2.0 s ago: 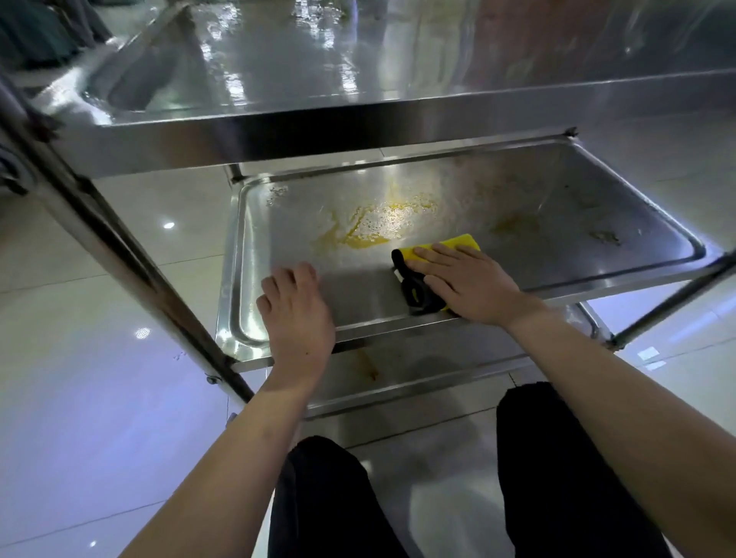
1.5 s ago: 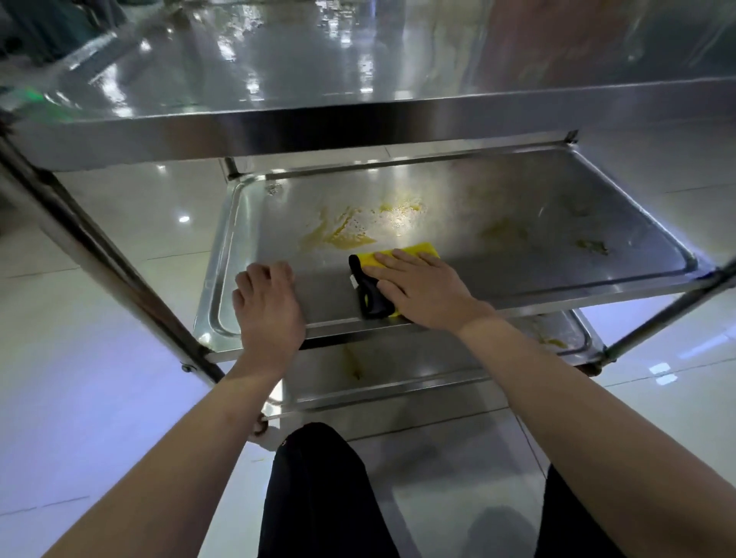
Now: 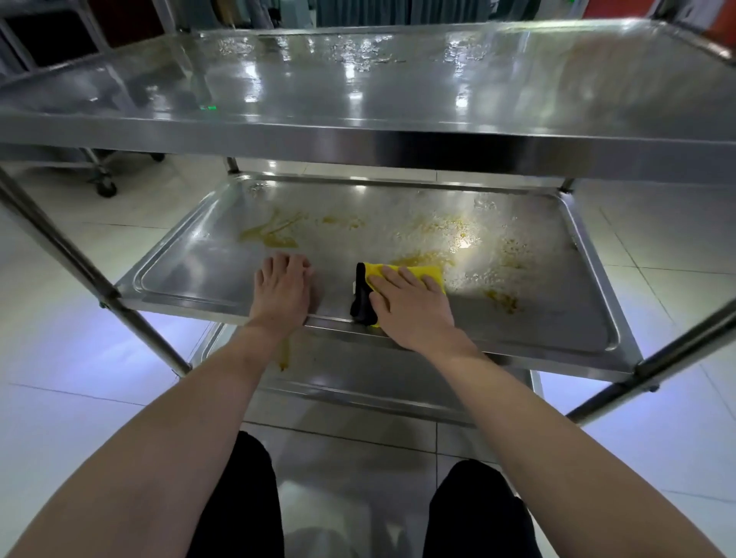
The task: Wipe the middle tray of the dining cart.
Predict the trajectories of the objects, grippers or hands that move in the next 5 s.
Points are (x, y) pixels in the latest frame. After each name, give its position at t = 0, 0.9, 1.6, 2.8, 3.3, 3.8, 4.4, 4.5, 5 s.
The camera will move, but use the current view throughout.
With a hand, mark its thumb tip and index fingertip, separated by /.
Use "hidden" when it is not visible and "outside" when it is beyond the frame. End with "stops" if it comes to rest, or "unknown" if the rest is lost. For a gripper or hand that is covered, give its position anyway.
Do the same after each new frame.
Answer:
yellow and black cleaning cloth: (398, 293) (372, 280) (416, 284) (415, 279) (420, 279) (460, 282) (466, 285) (486, 286) (487, 285)
left hand: (304, 272)/(301, 270) (304, 277)/(304, 272) (301, 291)/(309, 273) (301, 300)/(312, 273) (298, 293)/(308, 270) (301, 293)/(311, 273) (296, 298)/(309, 270) (297, 300)/(310, 270) (382, 274)/(389, 261)
right hand: (376, 291)/(372, 273) (344, 275)/(347, 258) (388, 276)/(387, 259) (386, 266)/(386, 252) (395, 267)/(393, 253) (432, 269)/(431, 254) (444, 270)/(440, 255) (463, 272)/(460, 256) (464, 273)/(461, 256)

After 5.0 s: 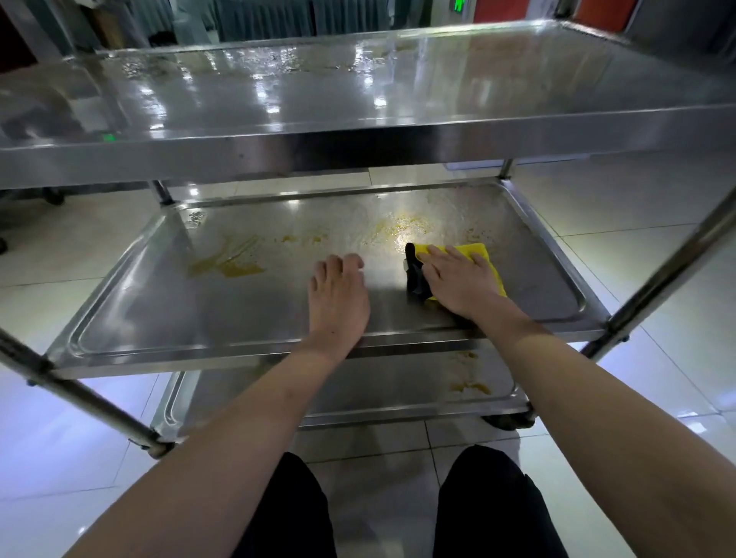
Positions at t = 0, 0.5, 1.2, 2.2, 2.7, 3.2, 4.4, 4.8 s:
yellow and black cleaning cloth: (452, 273) (499, 267) (460, 273) (459, 271) (489, 267) (443, 268) (529, 273) (518, 252)
left hand: (352, 279)/(357, 266) (374, 292)/(378, 277) (374, 298)/(380, 281) (376, 303)/(383, 281) (377, 302)/(383, 282) (375, 302)/(380, 282) (376, 304)/(385, 285) (380, 300)/(388, 280)
right hand: (430, 265)/(421, 249) (479, 260)/(469, 245) (438, 268)/(426, 254) (436, 264)/(426, 250) (465, 257)/(455, 244) (421, 262)/(411, 248) (509, 261)/(498, 249) (497, 240)/(488, 232)

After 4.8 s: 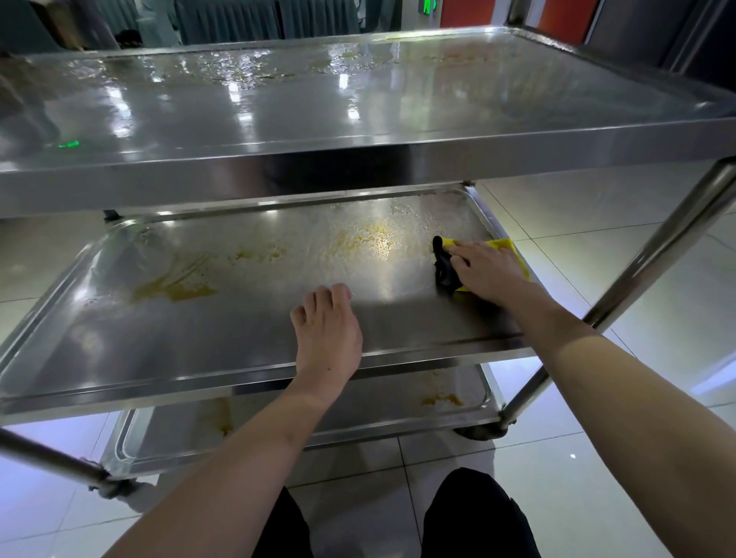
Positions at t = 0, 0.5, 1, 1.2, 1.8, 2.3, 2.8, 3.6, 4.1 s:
yellow and black cleaning cloth: (480, 266) (488, 288) (479, 271) (480, 274) (484, 318) (462, 322) (508, 313) (493, 345) (455, 356)
left hand: (334, 324)/(342, 302) (332, 324)/(338, 303) (330, 325)/(338, 306) (330, 323)/(337, 306) (327, 323)/(334, 309) (322, 324)/(330, 302) (326, 326)/(334, 306) (323, 324)/(329, 308) (319, 324)/(326, 297)
right hand: (457, 255)/(449, 245) (467, 280)/(455, 265) (459, 263)/(447, 254) (464, 268)/(453, 261) (454, 313)/(441, 292) (434, 318)/(420, 296) (480, 301)/(469, 283) (461, 342)/(453, 320) (426, 354)/(428, 337)

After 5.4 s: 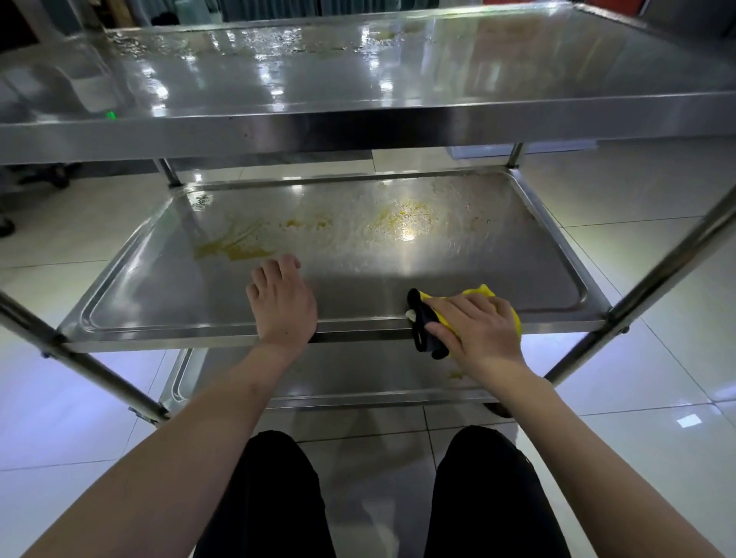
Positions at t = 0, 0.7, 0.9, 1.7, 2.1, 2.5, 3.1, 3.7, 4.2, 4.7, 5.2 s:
yellow and black cleaning cloth: (462, 320) (398, 325) (433, 321) (361, 327) (343, 334) (256, 413) (280, 398) (253, 366) (236, 381) (238, 379) (208, 377)
left hand: (287, 294)/(292, 271) (285, 294)/(285, 273) (283, 292)/(282, 274) (277, 290)/(284, 270) (216, 300)/(221, 279) (170, 342)/(174, 322) (180, 391)/(190, 375) (141, 399)/(152, 382) (132, 404)/(147, 381) (122, 399)/(155, 372) (127, 400)/(157, 378)
right hand: (435, 313)/(433, 298) (367, 326)/(364, 311) (401, 322)/(399, 305) (324, 326)/(327, 310) (314, 333)/(318, 308) (231, 410)/(238, 380) (266, 389)/(264, 376) (239, 363)/(242, 349) (223, 373)/(224, 358) (219, 389)/(213, 376) (178, 390)/(174, 372)

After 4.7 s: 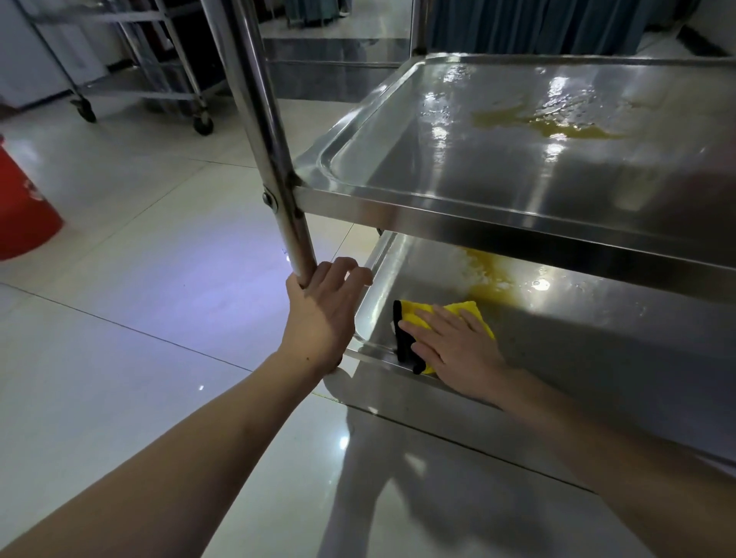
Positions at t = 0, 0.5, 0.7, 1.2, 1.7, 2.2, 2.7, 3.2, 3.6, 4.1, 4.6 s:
yellow and black cleaning cloth: (440, 336) (393, 318) (398, 321) (434, 332) (404, 316) (479, 338) (417, 309) (423, 299) (497, 315) (433, 296) (445, 297)
right hand: (418, 340)/(402, 320) (358, 322)/(353, 298) (367, 328)/(371, 300) (402, 335)/(405, 305) (371, 321)/(376, 292) (448, 340)/(449, 309) (384, 309)/(388, 284) (394, 300)/(400, 277) (470, 315)/(472, 290) (403, 297)/(407, 273) (417, 297)/(421, 275)

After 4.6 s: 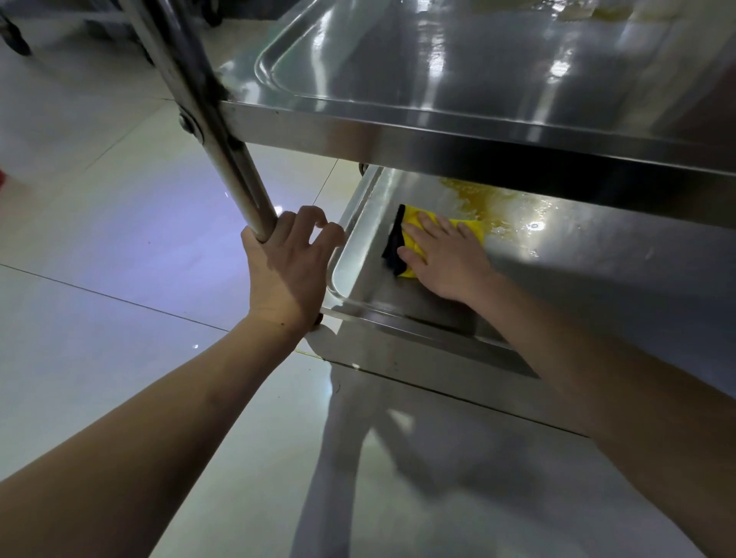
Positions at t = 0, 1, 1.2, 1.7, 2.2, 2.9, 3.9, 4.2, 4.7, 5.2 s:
yellow and black cleaning cloth: (434, 244) (461, 246) (408, 235) (426, 237) (561, 265) (468, 259) (551, 273) (534, 271) (583, 287) (531, 306)
left hand: (294, 248)/(326, 244) (293, 256)/(328, 243) (292, 252)/(326, 242) (282, 261)/(320, 245) (284, 272)/(321, 244) (292, 273)/(330, 242) (369, 294)/(393, 266) (394, 303)/(422, 286) (415, 320)/(422, 323) (404, 319)/(415, 321)
right hand: (402, 245)/(406, 220) (428, 248)/(428, 221) (375, 236)/(378, 211) (396, 238)/(399, 215) (530, 265)/(528, 238) (431, 259)/(432, 231) (514, 271)/(513, 243) (502, 270)/(500, 242) (545, 285)/(544, 255) (493, 316)/(492, 277)

